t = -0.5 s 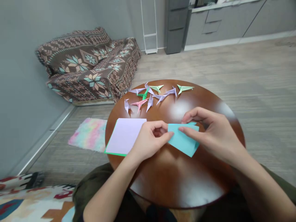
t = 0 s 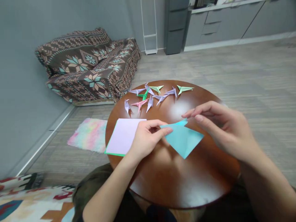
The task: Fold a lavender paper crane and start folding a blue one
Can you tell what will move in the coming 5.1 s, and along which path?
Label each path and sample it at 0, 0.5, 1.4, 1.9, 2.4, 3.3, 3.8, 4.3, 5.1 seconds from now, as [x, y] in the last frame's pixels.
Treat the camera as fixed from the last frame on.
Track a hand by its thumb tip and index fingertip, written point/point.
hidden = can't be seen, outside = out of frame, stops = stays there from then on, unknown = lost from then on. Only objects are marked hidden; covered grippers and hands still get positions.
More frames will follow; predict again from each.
folded light blue origami paper: [184, 138] [184, 141] [187, 144] [185, 140] [190, 142] [187, 143] [186, 147] [185, 147] [180, 150]
left hand: [175, 130]/[173, 131] [178, 132]/[176, 134] [181, 136]/[177, 137] [177, 132]/[174, 135] [180, 137]/[176, 142] [179, 134]/[178, 136] [182, 137]/[178, 135] [181, 137]/[178, 136] [177, 142]/[178, 143]
right hand: [190, 120]/[189, 121] [181, 130]/[182, 132] [183, 130]/[189, 137] [198, 115]/[201, 119] [187, 127]/[188, 130] [186, 125]/[187, 127] [180, 133]/[183, 135] [179, 135]/[182, 136] [179, 141]/[182, 144]

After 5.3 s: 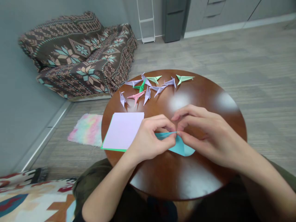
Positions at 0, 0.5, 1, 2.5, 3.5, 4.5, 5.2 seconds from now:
folded light blue origami paper: [179, 144] [172, 133] [173, 131] [171, 135] [162, 130] [173, 133] [166, 131]
left hand: [175, 135]/[176, 137] [171, 122]/[166, 121] [168, 118]/[163, 119] [169, 118]/[164, 120] [173, 130]/[165, 125] [173, 134]/[172, 129] [173, 133]/[170, 124]
right hand: [179, 134]/[181, 138] [186, 123]/[191, 127] [187, 120]/[191, 123] [178, 125]/[183, 129] [179, 126]/[181, 126] [174, 132]/[181, 137] [172, 129]/[175, 134]

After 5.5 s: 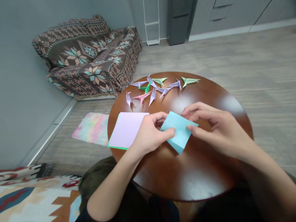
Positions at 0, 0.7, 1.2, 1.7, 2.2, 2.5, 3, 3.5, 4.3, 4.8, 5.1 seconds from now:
folded light blue origami paper: [179, 131] [189, 130] [189, 128] [195, 126] [176, 136] [175, 137] [179, 137] [188, 134] [187, 127] [197, 117] [191, 116]
left hand: [177, 133]/[176, 125] [172, 136]/[174, 127] [169, 126]/[171, 125] [168, 131]/[169, 132] [180, 135]/[173, 135] [179, 135]/[169, 135] [179, 131]/[171, 131] [182, 135]/[176, 136] [176, 134]/[174, 134] [172, 133]/[173, 132] [176, 132]/[177, 108]
right hand: [186, 128]/[189, 132] [197, 125]/[198, 127] [196, 123]/[198, 125] [201, 121]/[205, 124] [181, 132]/[186, 137] [188, 130]/[193, 134] [182, 130]/[186, 137] [187, 126]/[191, 129] [192, 118]/[197, 123] [203, 110]/[209, 113] [199, 107]/[205, 112]

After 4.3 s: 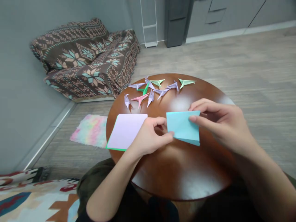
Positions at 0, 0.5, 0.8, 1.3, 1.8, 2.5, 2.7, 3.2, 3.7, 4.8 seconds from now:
folded light blue origami paper: [184, 127] [193, 117] [187, 116] [178, 115] [175, 115] [175, 130] [175, 130] [176, 130] [177, 130] [173, 126]
left hand: [173, 134]/[171, 135] [169, 133]/[170, 133] [173, 133]/[174, 109] [169, 118]/[168, 110] [165, 116]/[165, 118] [180, 128]/[176, 122] [180, 128]/[176, 123] [180, 128]/[175, 122] [177, 127]/[177, 121] [163, 115]/[167, 115]
right hand: [188, 119]/[193, 123] [199, 111]/[204, 114] [195, 108]/[201, 113] [193, 103]/[186, 108] [184, 113]/[194, 104] [176, 131]/[177, 127] [179, 128]/[178, 127] [179, 126]/[178, 127] [179, 126]/[179, 127] [179, 120]/[181, 121]

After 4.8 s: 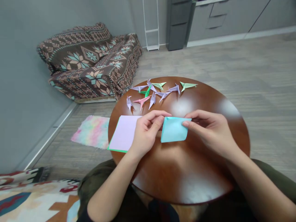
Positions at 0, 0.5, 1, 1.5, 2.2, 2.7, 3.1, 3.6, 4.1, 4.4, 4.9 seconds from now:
folded light blue origami paper: [175, 129] [175, 131] [175, 126] [175, 126] [177, 137] [176, 136] [176, 137] [175, 138] [175, 139] [177, 139] [175, 142]
left hand: [166, 117]/[170, 117] [169, 122]/[173, 118] [169, 119]/[163, 116] [176, 126]/[176, 122] [182, 132]/[178, 131] [178, 129]/[178, 130] [178, 129]/[178, 130] [178, 129]/[176, 129] [175, 126]/[173, 126] [179, 132]/[176, 130] [179, 132]/[176, 130]
right hand: [181, 123]/[183, 124] [181, 123]/[183, 124] [181, 122]/[185, 123] [182, 124]/[184, 124] [178, 133]/[180, 136] [179, 133]/[181, 137] [177, 134]/[181, 137] [178, 133]/[181, 138] [179, 134]/[182, 140] [180, 135]/[183, 140] [176, 135]/[176, 138]

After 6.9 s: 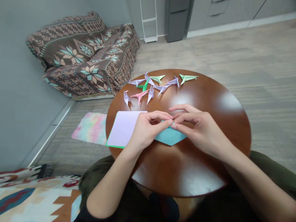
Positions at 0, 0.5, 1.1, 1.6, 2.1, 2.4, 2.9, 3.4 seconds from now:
folded light blue origami paper: [170, 135] [170, 136] [173, 135] [173, 135] [171, 129] [172, 129] [171, 132] [169, 134]
left hand: [176, 124]/[173, 123] [176, 125]/[171, 123] [176, 124]/[173, 122] [177, 126]/[173, 125] [175, 122]/[175, 123] [177, 124]/[176, 125] [178, 125]/[175, 124] [169, 115]/[167, 114]

